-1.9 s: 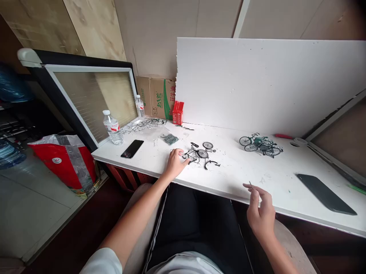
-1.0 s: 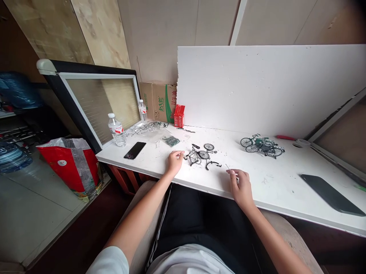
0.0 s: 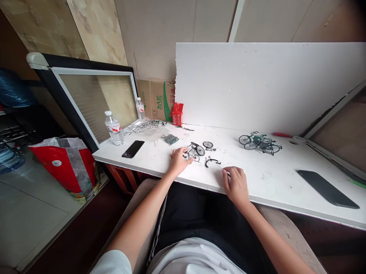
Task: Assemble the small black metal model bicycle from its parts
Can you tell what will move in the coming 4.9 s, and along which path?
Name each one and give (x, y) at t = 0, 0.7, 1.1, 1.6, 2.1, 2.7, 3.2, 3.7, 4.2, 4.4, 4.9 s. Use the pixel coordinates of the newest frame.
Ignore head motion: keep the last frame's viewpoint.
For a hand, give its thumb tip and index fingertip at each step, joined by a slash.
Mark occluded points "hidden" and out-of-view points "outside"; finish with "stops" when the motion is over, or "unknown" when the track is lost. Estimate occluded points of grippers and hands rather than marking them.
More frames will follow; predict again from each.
left hand: (193, 159)/(188, 150) (193, 159)/(192, 150) (191, 154)/(189, 150) (190, 153)/(187, 149) stops

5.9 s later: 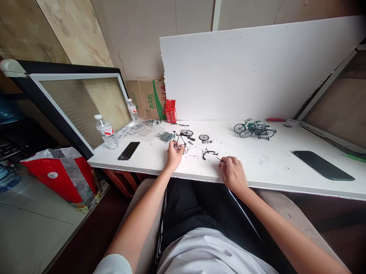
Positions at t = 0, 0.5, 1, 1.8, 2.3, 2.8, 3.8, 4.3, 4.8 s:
black model bicycle frame with wheel: (182, 140) (186, 142) (189, 143) stops
small thin screwdriver: (220, 160) (205, 152) (209, 149) (219, 134) (214, 141) (219, 136) (219, 136) (219, 137) (226, 135)
left hand: (184, 144)/(177, 145) (190, 147)/(182, 147) (193, 149)/(188, 146) (191, 148)/(189, 149) stops
right hand: (223, 164)/(220, 164) (197, 156)/(202, 157) (198, 150)/(206, 152) (215, 133)/(214, 138) (208, 141)/(211, 141) (216, 133)/(215, 138) (214, 136)/(217, 137) (212, 137)/(215, 138) (221, 131)/(222, 135)

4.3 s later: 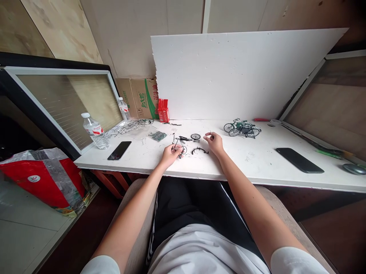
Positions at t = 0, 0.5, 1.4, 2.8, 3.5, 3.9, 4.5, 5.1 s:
black model bicycle frame with wheel: (181, 143) (180, 143) (188, 147) stops
small thin screwdriver: (209, 135) (216, 133) (198, 154) (202, 152) stops
left hand: (184, 148)/(181, 148) (184, 147)/(181, 148) (193, 153)/(192, 154) stops
right hand: (203, 136)/(206, 137) (211, 130)/(212, 133) (193, 156)/(196, 154) stops

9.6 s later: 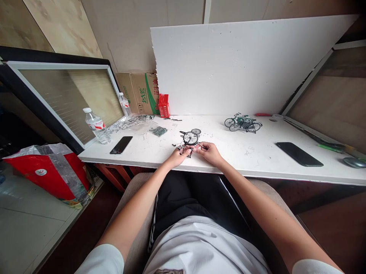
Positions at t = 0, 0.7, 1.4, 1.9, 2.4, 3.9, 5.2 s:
black model bicycle frame with wheel: (186, 143) (186, 144) (185, 143) (186, 143) (184, 143) (175, 139) (181, 141)
small thin screwdriver: (201, 147) (200, 147) (200, 148) (207, 140) (218, 144) hidden (217, 147)
curved black model fender: hidden hidden hidden (196, 144) (196, 144) (196, 144) (189, 150)
left hand: (192, 150)/(194, 147) (192, 149)/(195, 147) (192, 149)/(194, 148) (192, 149)/(192, 148) (191, 149)/(191, 147) (183, 142)/(184, 140) (188, 146)/(188, 143)
right hand: (194, 148)/(194, 150) (194, 149)/(195, 150) (192, 150)/(194, 152) (207, 139)/(203, 140) (217, 144)/(213, 143) (185, 133)/(187, 134) (189, 145)/(189, 146)

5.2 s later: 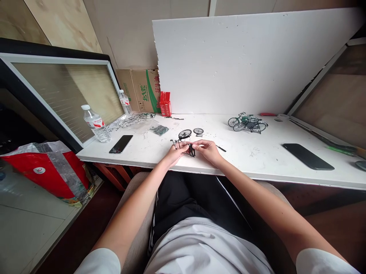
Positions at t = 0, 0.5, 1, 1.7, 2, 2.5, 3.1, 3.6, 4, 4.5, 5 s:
black model bicycle frame with wheel: (184, 141) (185, 141) (185, 141) (186, 142) (186, 142) (188, 142) (188, 142) stops
left hand: (191, 146)/(191, 143) (192, 148)/(191, 144) (191, 147)/(190, 144) (192, 148)/(192, 145) (193, 147)/(193, 145) (194, 148)/(193, 146) (196, 149)/(198, 145) (196, 149)/(198, 145) (196, 149)/(199, 144) stops

